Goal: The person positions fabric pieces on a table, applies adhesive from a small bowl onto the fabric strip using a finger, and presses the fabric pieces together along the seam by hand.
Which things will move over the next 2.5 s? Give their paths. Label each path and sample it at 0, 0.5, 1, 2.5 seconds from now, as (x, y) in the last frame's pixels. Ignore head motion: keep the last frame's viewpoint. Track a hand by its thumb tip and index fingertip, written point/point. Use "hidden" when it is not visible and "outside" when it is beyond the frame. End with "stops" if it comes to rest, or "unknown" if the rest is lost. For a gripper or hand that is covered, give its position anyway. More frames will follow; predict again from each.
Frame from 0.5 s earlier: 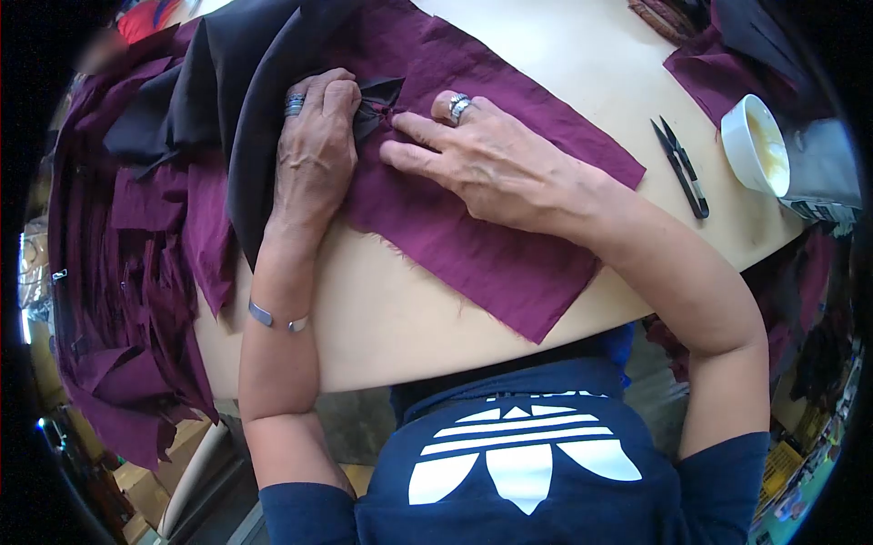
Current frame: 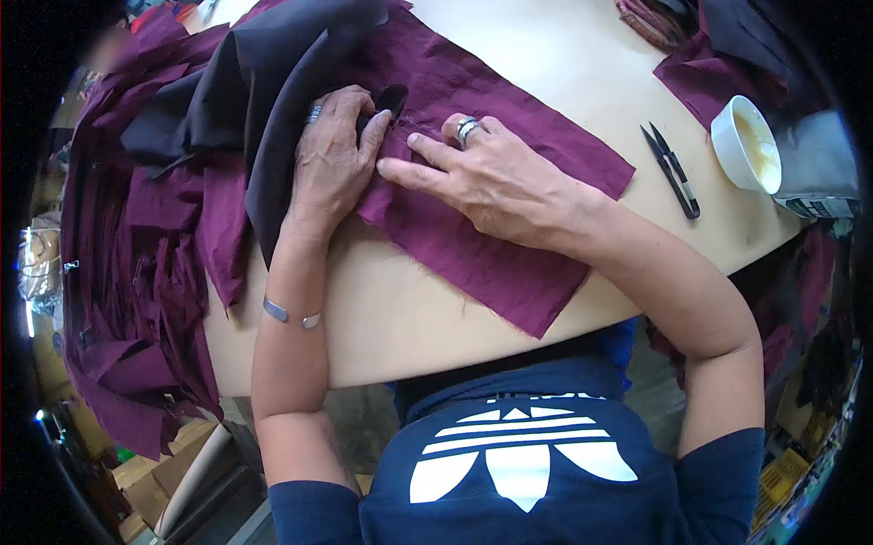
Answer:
maroon fabric piece with dark gray lining: (396, 143) (396, 143) (411, 132) (410, 159)
left hand: (382, 116)/(368, 107) (391, 120)/(368, 104) (401, 142)/(396, 124) (442, 271)/(436, 232)
right hand: (436, 181)/(388, 159) (529, 234)/(475, 195) (581, 253)/(540, 229) (505, 38)/(489, 23)

